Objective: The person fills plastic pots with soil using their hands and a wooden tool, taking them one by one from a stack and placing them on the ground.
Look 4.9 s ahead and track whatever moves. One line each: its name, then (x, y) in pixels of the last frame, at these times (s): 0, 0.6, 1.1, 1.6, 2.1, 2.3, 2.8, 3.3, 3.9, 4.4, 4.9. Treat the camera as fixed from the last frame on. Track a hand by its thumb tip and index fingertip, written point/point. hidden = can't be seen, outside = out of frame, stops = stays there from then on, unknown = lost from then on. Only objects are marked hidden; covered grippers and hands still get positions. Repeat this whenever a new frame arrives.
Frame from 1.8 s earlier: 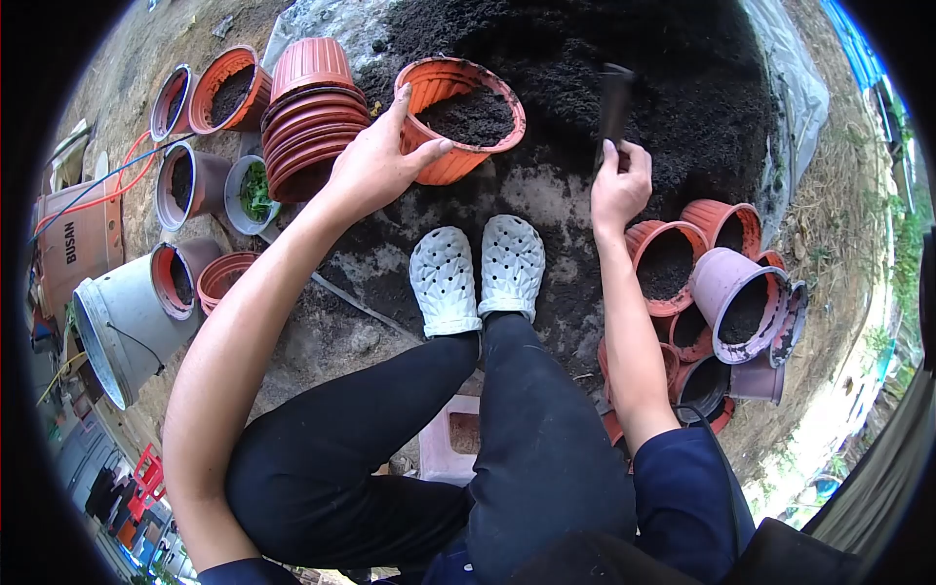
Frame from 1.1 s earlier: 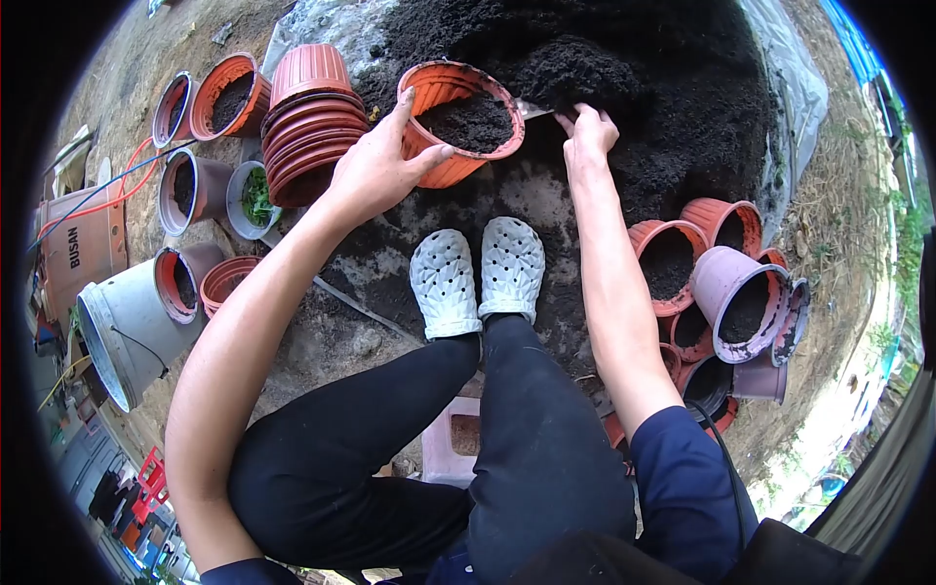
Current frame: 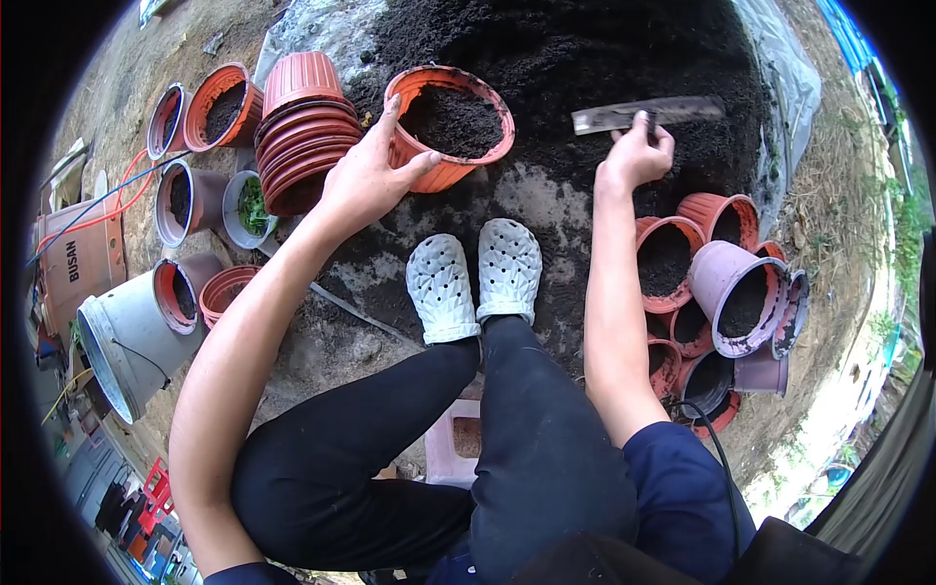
orange ribbed plastic pot: (449, 127) (443, 125) (446, 136) (404, 225) (222, 337) (371, 182) (440, 182) (464, 215) stops
flat wooden slat: (646, 114) (525, 94) (530, 39) outside hidden hidden outside outside (380, 129) (439, 86) (459, 49)
left hand: (435, 156)/(389, 98) (425, 157)/(382, 101) (457, 167)/(404, 141) (445, 200)/(347, 173) (372, 433)/(290, 341) (446, 261)/(391, 246) (426, 222)/(423, 219) (395, 155)/(421, 99) (371, 136)/(367, 159) (437, 74)/(433, 86) (449, 53)/(448, 55)
right hand: (642, 111)/(644, 121) (531, 74)/(535, 71) (537, 62)/(548, 53) outside unknown

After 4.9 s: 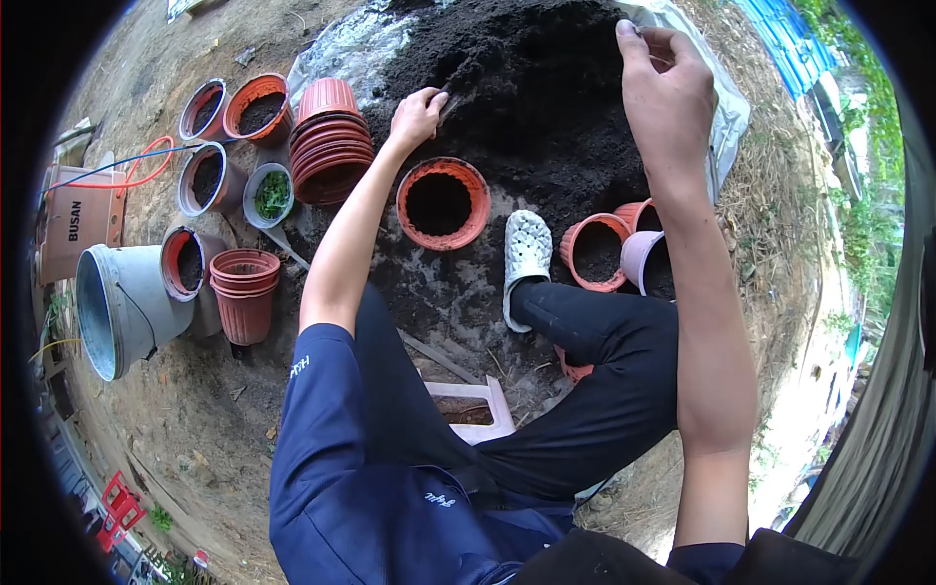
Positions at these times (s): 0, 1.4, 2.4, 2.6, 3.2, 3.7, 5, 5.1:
flat wooden slat: (452, 91) (440, 120) (482, 114) (494, 89) (416, 174) (479, 128) (418, 185) (418, 189)
left hand: (446, 93)/(443, 95) (441, 113)/(438, 116) (483, 104)/(480, 108) (476, 90)/(476, 90) (383, 198)/(387, 180) (475, 120)/(471, 120) (383, 205)/(392, 187) (381, 209)/(392, 189)
right hand: (623, 26)/(638, 39) (550, 222)/(540, 196) (547, 213)/(552, 179) (565, 184)/(573, 160) (561, 167)/(576, 138) (597, 183)/(610, 161) (543, 224)/(556, 211) (512, 219)/(529, 209)

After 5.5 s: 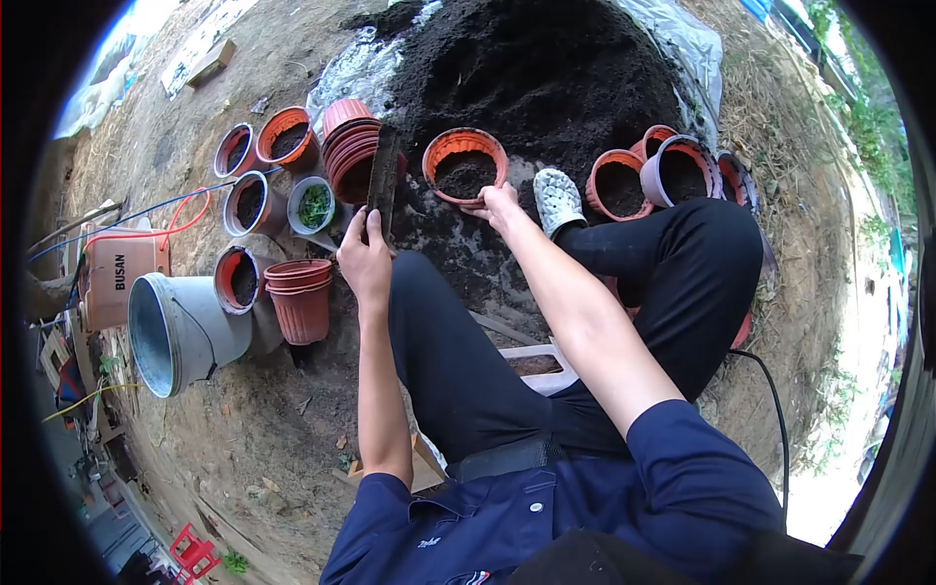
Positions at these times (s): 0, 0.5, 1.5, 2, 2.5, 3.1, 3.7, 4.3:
orange ribbed plastic pot: (465, 167) (491, 29) (724, 305) (598, 229) (575, 228) stops
flat wooden slat: (382, 183) (322, 312) (312, 328) (302, 327) (301, 409) (254, 431) (162, 255) (256, 261)
left hand: (375, 211)/(369, 209) (318, 316)/(328, 310) (318, 350)/(324, 346) (311, 350)/(318, 344) (306, 423)/(318, 417) (270, 443)/(278, 436) (197, 278)/(194, 283) (284, 281)/(277, 291)
right hand: (482, 194)/(485, 175) (531, 23)/(535, 6) (724, 340)/(731, 331) (620, 254)/(620, 235) (596, 254)/(602, 244) (593, 186)/(615, 181) (388, 166)/(379, 147) (293, 272)/(294, 269)

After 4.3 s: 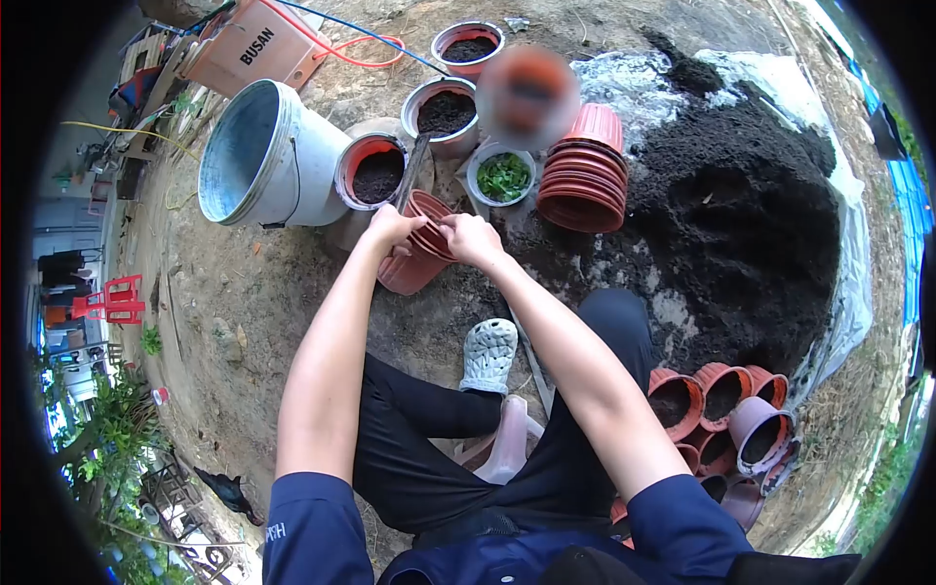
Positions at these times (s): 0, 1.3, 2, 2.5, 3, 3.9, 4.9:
flat wooden slat: (409, 175) (387, 209) (534, 154) (676, 268) (673, 295) (722, 320) (687, 278)
orange ribbed plastic pot: (429, 228) (461, 222) (687, 221) (660, 266) (675, 270) (664, 253) (667, 241)
short stack of orange pots: (412, 256) (432, 245) (420, 259) stops
left hand: (421, 221)/(405, 219) (426, 242)/(395, 245) (573, 198)/(543, 206) (661, 297)/(651, 261) (680, 282)/(660, 258) (679, 267)/(666, 270) (697, 253)/(678, 238)
right hand: (440, 227)/(441, 221) (448, 250)/(444, 235) (675, 265)/(673, 257) (650, 311)/(658, 286) (672, 294)/(663, 283) (726, 318)/(723, 313) (685, 294)/(695, 271)

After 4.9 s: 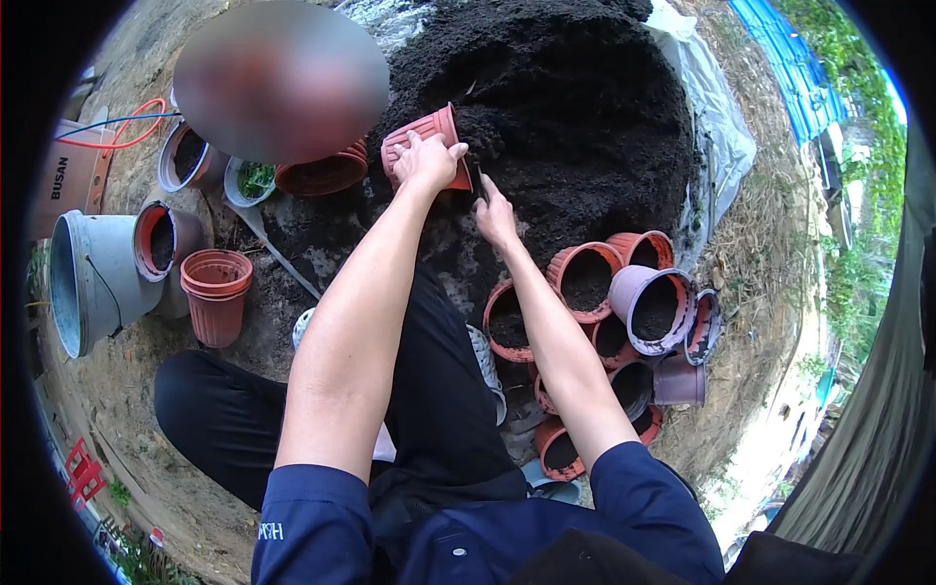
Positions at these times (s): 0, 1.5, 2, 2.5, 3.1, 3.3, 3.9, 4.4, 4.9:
flat wooden slat: (477, 178) (533, 181) (555, 212) (468, 190) (519, 259) (544, 303) (581, 343) (640, 390) (624, 383)
orange ribbed plastic pot: (427, 152) (419, 151) (417, 154) (414, 156) (416, 167) (410, 183) (457, 222) (594, 367) (591, 353)
left hand: (465, 148)/(442, 143) (458, 146)/(430, 120) unknown
right hand: (481, 196)/(484, 167) (522, 188)/(531, 179) (534, 215)/(552, 207) (459, 208)/(471, 182) (508, 285)/(519, 259) (530, 329)/(542, 306) (560, 371)/(576, 350) (612, 390)/(622, 394) (592, 384)/(610, 382)

